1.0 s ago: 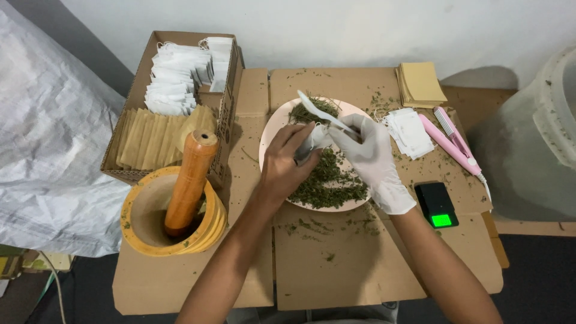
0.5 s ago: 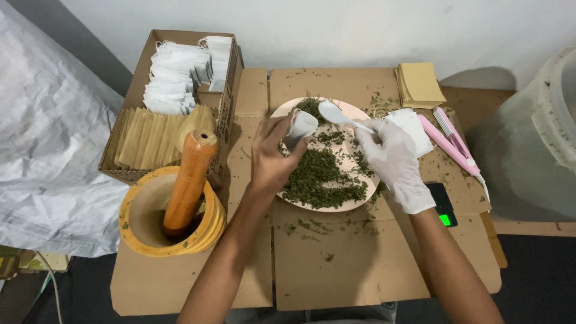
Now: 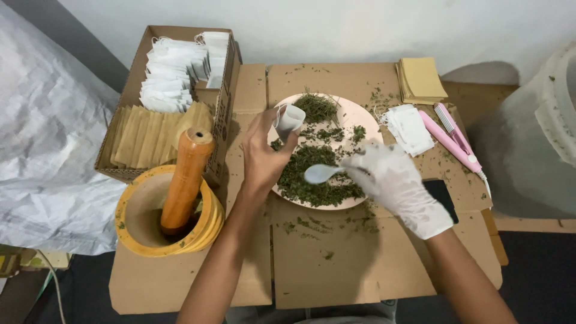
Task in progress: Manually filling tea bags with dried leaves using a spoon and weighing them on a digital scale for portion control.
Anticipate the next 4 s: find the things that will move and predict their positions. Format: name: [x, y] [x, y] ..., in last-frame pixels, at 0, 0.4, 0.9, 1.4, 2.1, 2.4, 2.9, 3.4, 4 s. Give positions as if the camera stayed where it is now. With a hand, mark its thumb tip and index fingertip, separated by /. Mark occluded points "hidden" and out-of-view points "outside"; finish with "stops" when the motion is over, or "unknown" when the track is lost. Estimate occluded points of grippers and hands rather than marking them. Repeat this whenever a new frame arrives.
white plastic spoon: [333, 171] [356, 177] [347, 153] [354, 124] [349, 125] [348, 125] [347, 125] [335, 157] hidden
white tea bag: [289, 122] [290, 123] [299, 129] [313, 141] [311, 141] [310, 140] [309, 140] [299, 131] [320, 154]
left hand: [294, 134]/[284, 109] [296, 134]/[285, 110] [303, 140]/[294, 116] [320, 153]/[314, 124] [320, 149]/[312, 123] [318, 147]/[311, 121] [318, 148]/[310, 122] [304, 132]/[309, 122] [323, 144]/[329, 163]
right hand: [349, 169]/[349, 167] [369, 171]/[376, 171] [366, 149]/[367, 154] [379, 119]/[375, 117] [374, 123]/[365, 123] [376, 125]/[364, 124] [371, 130]/[360, 124] [353, 160]/[355, 156] [335, 146]/[336, 139]

